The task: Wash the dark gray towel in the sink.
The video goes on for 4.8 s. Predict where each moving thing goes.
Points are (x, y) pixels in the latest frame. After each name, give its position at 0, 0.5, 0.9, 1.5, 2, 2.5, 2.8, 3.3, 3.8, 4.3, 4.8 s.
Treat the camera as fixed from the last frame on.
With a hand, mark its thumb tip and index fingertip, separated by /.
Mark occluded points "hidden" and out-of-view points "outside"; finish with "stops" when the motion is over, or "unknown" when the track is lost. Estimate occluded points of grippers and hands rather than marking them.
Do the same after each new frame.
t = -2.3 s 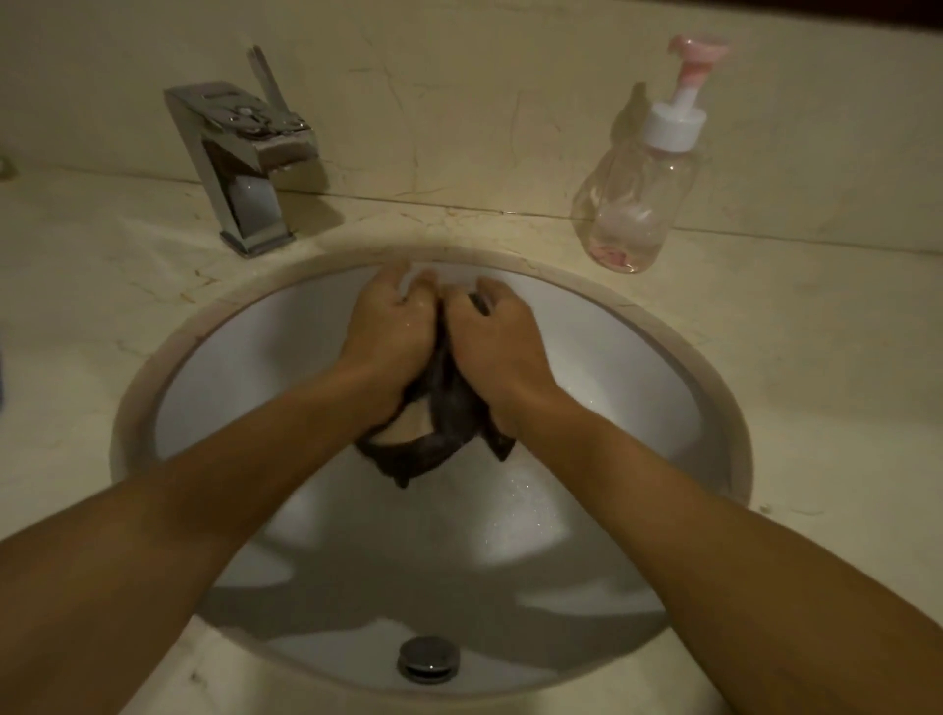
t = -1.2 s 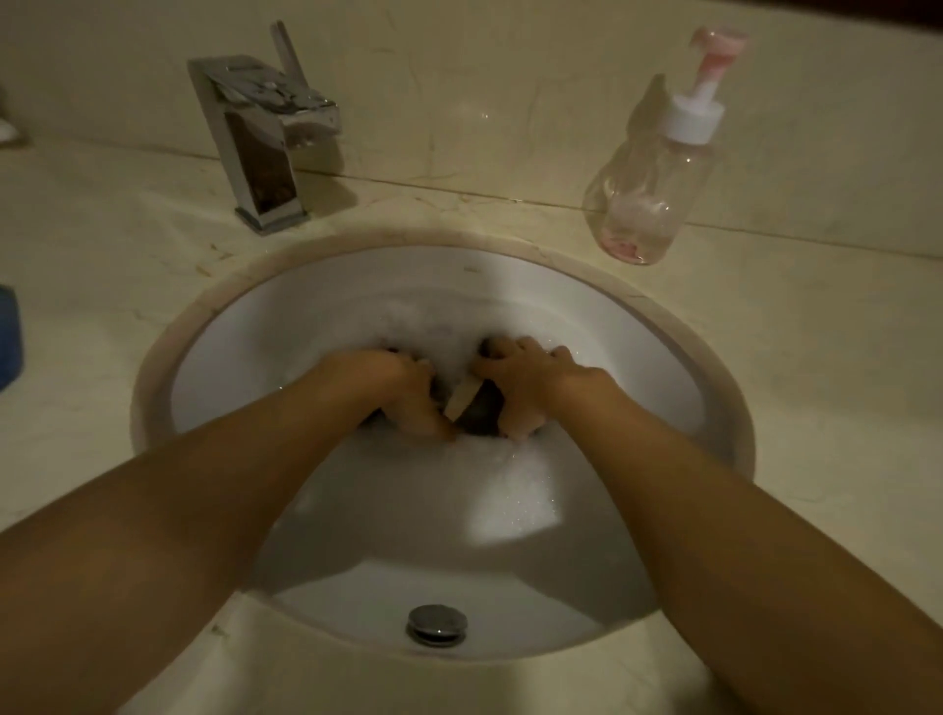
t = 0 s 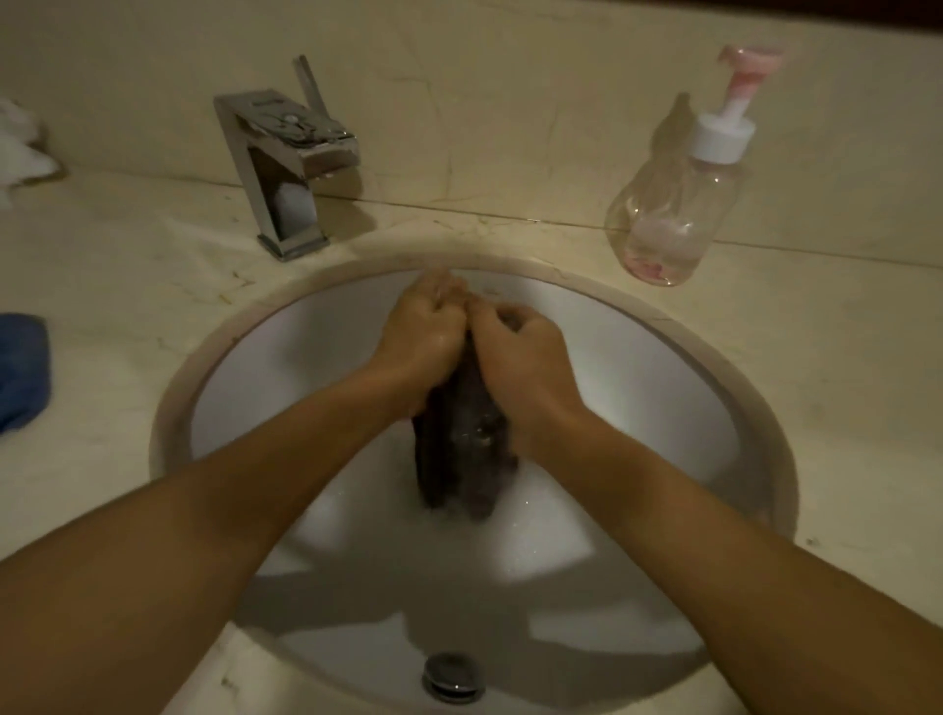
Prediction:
dark gray towel: (463, 425) (455, 421) (458, 429) (477, 424) (470, 411) (495, 365) (468, 403) (468, 417) (491, 429) (534, 427) (527, 430)
left hand: (459, 279)/(468, 280) (458, 270)/(452, 246) (465, 266)/(466, 273) (469, 312)/(483, 333) (475, 473)/(450, 430) (476, 291)/(488, 308) (473, 284)/(494, 293) (469, 285)/(485, 300) (499, 305)/(480, 274) (532, 303)/(519, 256) (516, 298)/(500, 279)
right hand: (471, 290)/(463, 313) (459, 282)/(478, 281) (461, 280)/(467, 290) (474, 305)/(503, 329) (502, 480)/(483, 396) (528, 296)/(510, 300) (477, 277)/(466, 283) (479, 296)/(479, 291) (502, 308)/(479, 325) (527, 285)/(509, 309) (525, 291)/(506, 309)

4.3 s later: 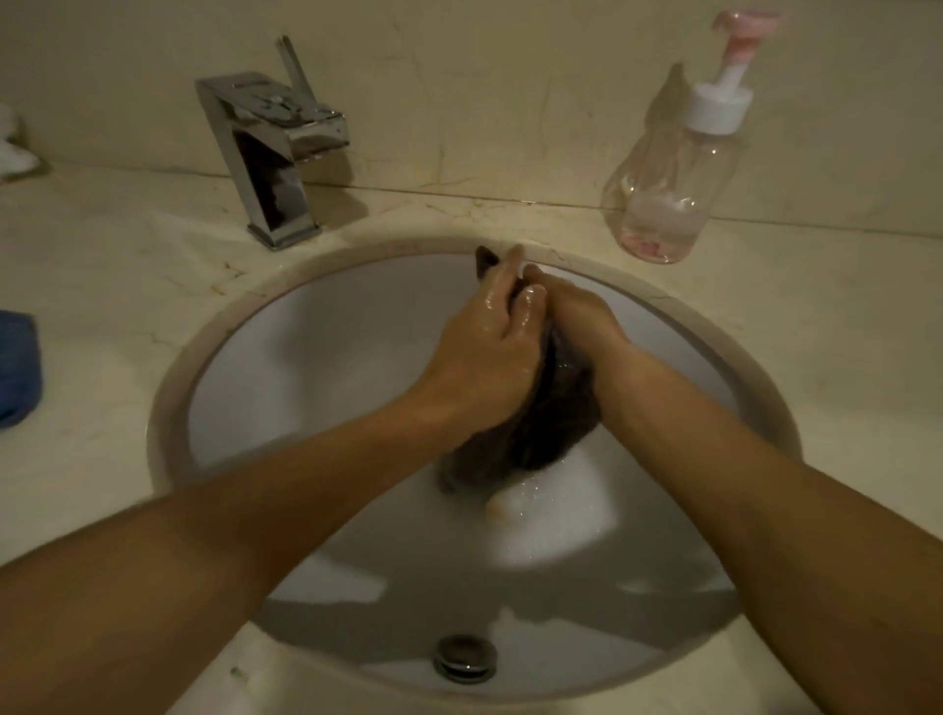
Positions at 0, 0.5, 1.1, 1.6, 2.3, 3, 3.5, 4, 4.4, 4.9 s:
dark gray towel: (536, 410) (529, 414) (485, 434) (480, 419) (503, 368) (476, 380) (459, 400) (470, 414) (463, 397) (453, 363)
left hand: (530, 283)/(516, 237) (514, 280)/(496, 262) (472, 365)/(472, 366) (479, 373)/(467, 367) (503, 267)/(531, 292) (480, 256)/(500, 287) (471, 249)/(484, 272) (486, 363)/(458, 360) (476, 445)/(456, 395) (462, 273)/(482, 281)
right hand: (524, 266)/(506, 292) (523, 273)/(503, 293) (494, 381)/(499, 377) (484, 357)/(469, 361) (502, 250)/(509, 245) (496, 262)/(474, 306) (483, 262)/(458, 297) (485, 442)/(499, 413) (482, 406)/(472, 388) (463, 266)/(448, 315)

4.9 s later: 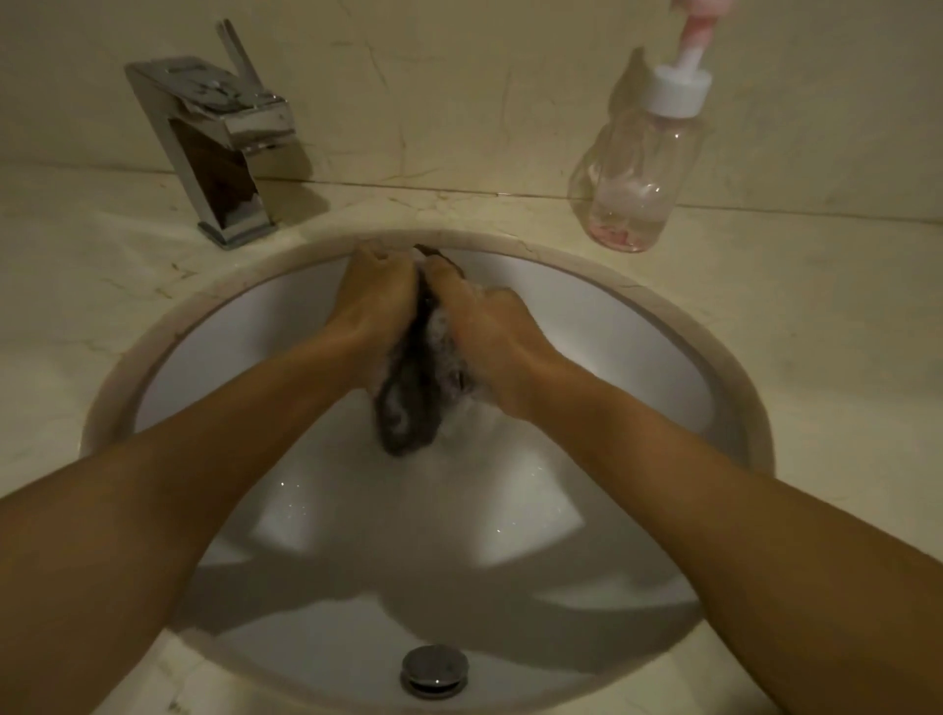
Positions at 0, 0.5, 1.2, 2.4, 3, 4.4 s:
dark gray towel: (420, 361) (425, 371) (439, 387) (464, 397) (457, 399) (458, 340)
left hand: (426, 267)/(448, 275) (434, 245)/(447, 263) (440, 248)/(436, 232) (474, 265)/(496, 273) (469, 248)/(459, 255) (425, 295)/(451, 292)
right hand: (425, 259)/(413, 311) (432, 268)/(424, 318) (457, 266)/(433, 308) (491, 255)/(475, 275) (451, 250)/(447, 282) (477, 285)/(469, 287)

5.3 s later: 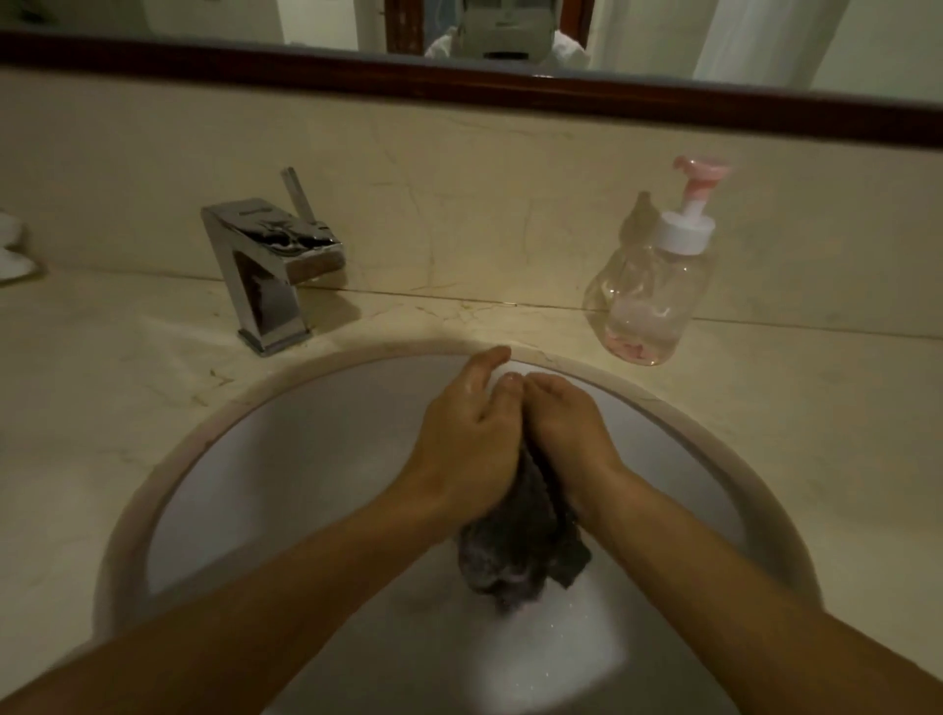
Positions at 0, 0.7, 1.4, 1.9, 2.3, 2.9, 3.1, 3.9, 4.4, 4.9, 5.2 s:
dark gray towel: (520, 523) (470, 541) (476, 522) (463, 533) (457, 537) (480, 518) (476, 513) (486, 490) (511, 502) (500, 497) (499, 513)
left hand: (506, 366)/(505, 336) (465, 362)/(463, 332) (467, 366)/(459, 335) (460, 355)/(443, 317) (462, 358)/(450, 319) (477, 509)/(477, 495) (445, 586)/(462, 484) (474, 346)/(486, 337) (509, 368)/(502, 342) (492, 367)/(485, 340) (494, 377)/(498, 355)
right hand: (508, 379)/(483, 397) (478, 378)/(462, 378) (476, 381)/(459, 390) (476, 367)/(479, 361) (475, 370)/(475, 364) (486, 534)/(487, 505) (508, 544)/(486, 486) (491, 352)/(488, 358) (507, 351)/(508, 358) (494, 373)/(482, 399) (496, 371)/(481, 401)

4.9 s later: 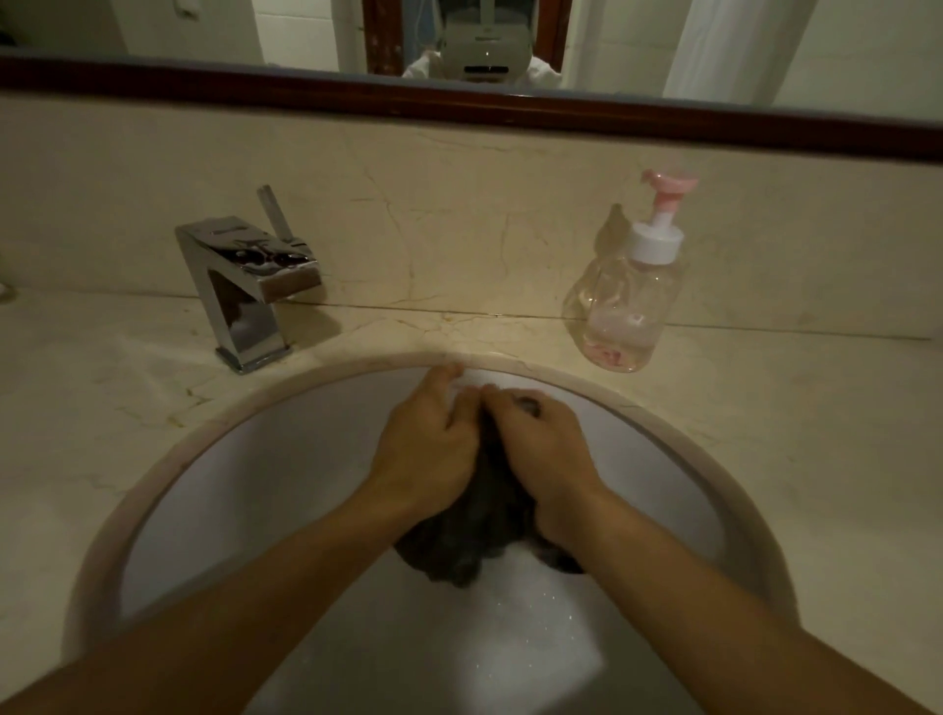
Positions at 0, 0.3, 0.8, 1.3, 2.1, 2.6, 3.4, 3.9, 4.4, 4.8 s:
dark gray towel: (483, 509) (482, 525) (492, 524) (463, 520) (464, 504) (466, 525) (512, 522) (488, 521) (456, 521) (457, 539)
left hand: (472, 379)/(465, 352) (474, 389)/(478, 367) (494, 399)/(488, 381) (469, 575)/(444, 510) (462, 369)/(460, 376) (463, 372)/(460, 350) (504, 385)/(489, 356) (476, 377)/(483, 376) (462, 387)/(456, 389) (473, 467)/(450, 438)
right hand: (474, 384)/(463, 411) (476, 382)/(463, 412) (489, 407)/(487, 440) (492, 581)/(474, 504) (476, 390)/(469, 416) (478, 390)/(465, 418) (499, 374)/(485, 398) (478, 380)/(470, 397) (465, 404)/(460, 414) (486, 451)/(494, 426)

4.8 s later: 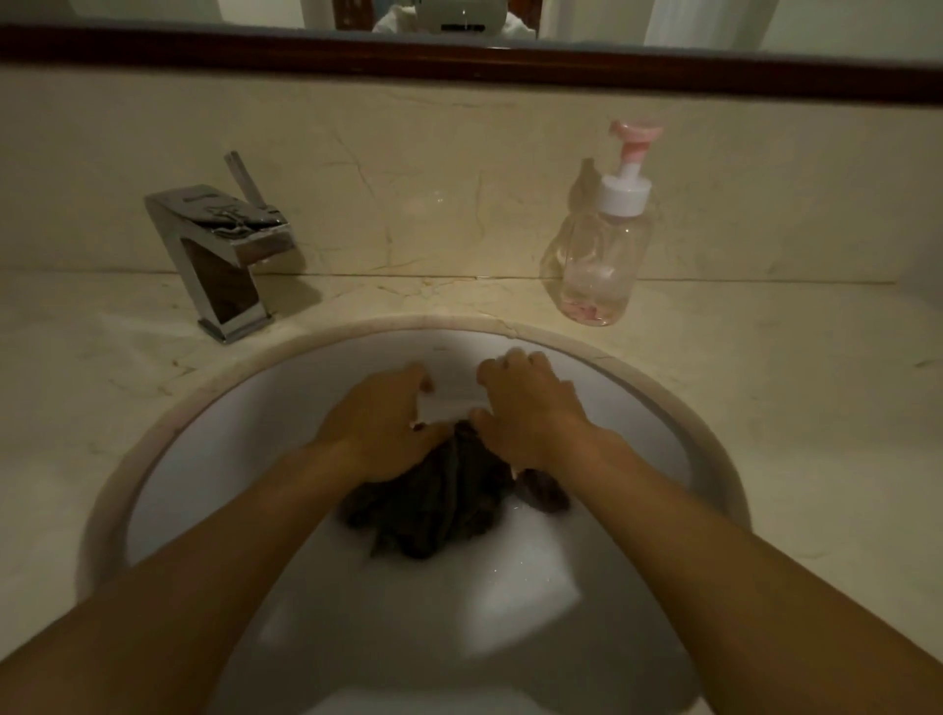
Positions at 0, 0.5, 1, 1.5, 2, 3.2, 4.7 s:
dark gray towel: (445, 489) (434, 451) (414, 434) (423, 460) (431, 488) (458, 462) (417, 472)
left hand: (457, 422)/(435, 397) (413, 476)/(417, 452) (388, 335)/(394, 348) (390, 332)/(379, 313) (400, 335)/(373, 301) (427, 364)/(423, 342) (426, 354)/(430, 349)
right hand: (469, 407)/(477, 383) (451, 454)/(460, 448) (436, 353)/(427, 366) (395, 352)/(414, 380) (415, 355)/(412, 378) (428, 383)/(422, 411) (423, 345)/(412, 374)

